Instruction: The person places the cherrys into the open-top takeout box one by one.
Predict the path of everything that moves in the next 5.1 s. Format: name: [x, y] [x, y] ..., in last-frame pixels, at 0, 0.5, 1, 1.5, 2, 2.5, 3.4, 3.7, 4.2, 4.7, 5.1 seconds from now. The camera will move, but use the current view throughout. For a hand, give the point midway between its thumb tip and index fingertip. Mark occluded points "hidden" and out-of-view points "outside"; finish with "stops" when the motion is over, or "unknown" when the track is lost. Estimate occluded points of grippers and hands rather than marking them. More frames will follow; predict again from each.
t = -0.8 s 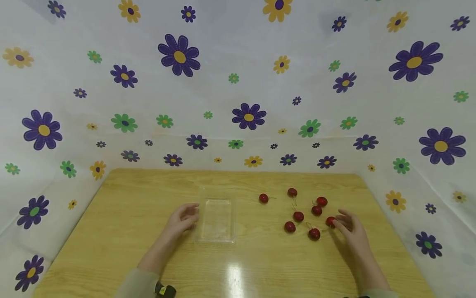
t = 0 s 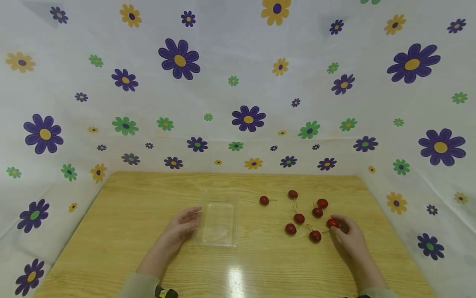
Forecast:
red cherry: [332, 223] [332, 223] [333, 218] [322, 213] [306, 209] [286, 208] [247, 208] [240, 208] [226, 215] [223, 221] [226, 229]
right hand: [329, 219] [330, 219] [330, 215] [319, 209] [304, 205] [285, 205] [247, 205] [241, 205] [228, 212] [225, 218] [226, 220]

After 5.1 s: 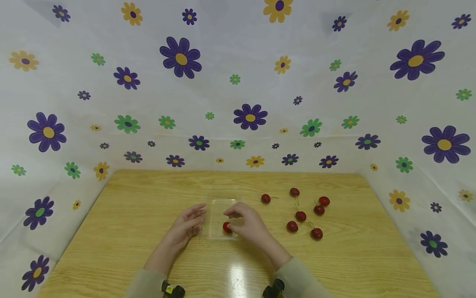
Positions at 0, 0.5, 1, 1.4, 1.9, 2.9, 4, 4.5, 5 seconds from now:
right hand: [228, 218] [229, 215] [238, 208] [250, 202] [268, 199] [302, 194] [324, 191] [328, 194] [326, 197]

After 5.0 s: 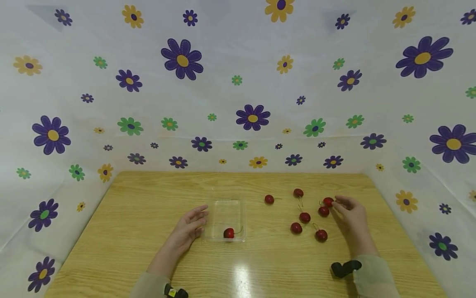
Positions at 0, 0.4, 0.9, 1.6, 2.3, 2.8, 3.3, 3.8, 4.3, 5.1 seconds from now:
red cherry: [328, 202] [328, 202] [328, 202] [329, 202] [328, 199] [322, 196] [312, 193] [299, 193] [286, 194] [262, 199]
right hand: [331, 198] [331, 199] [328, 199] [329, 199] [326, 196] [321, 192] [312, 189] [299, 189] [287, 191] [263, 196]

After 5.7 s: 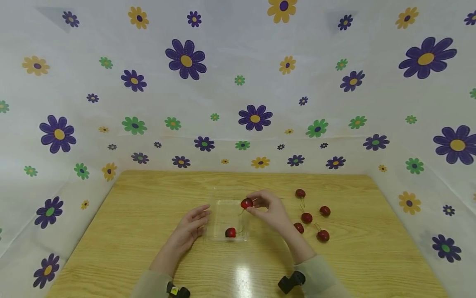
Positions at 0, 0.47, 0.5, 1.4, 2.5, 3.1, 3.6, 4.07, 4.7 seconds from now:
red cherry: [247, 204] [237, 208] [236, 209] [230, 218] [226, 223] [221, 223] stops
right hand: [249, 201] [238, 206] [238, 206] [231, 215] [227, 220] [229, 218] [234, 213] [246, 205] [267, 199]

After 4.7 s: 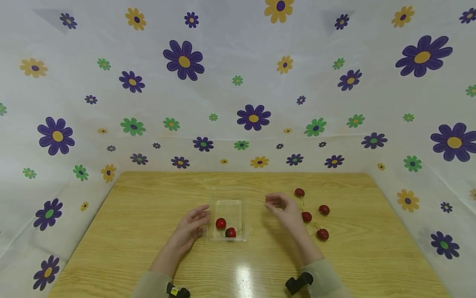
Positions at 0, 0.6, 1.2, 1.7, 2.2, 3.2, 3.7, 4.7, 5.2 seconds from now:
right hand: [266, 199] [285, 196] [299, 195] [314, 194] [323, 197] [329, 204] [325, 206] stops

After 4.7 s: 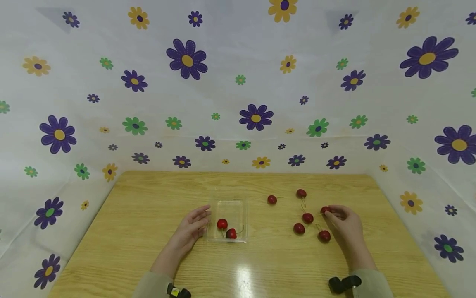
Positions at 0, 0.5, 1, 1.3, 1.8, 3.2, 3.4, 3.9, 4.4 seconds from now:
red cherry: [326, 211] [325, 210] [321, 206] [314, 205] [304, 204] [273, 207] [267, 206] [255, 208] [243, 213]
right hand: [326, 208] [326, 207] [321, 203] [315, 202] [306, 201] [274, 204] [269, 204] [257, 206] [245, 210]

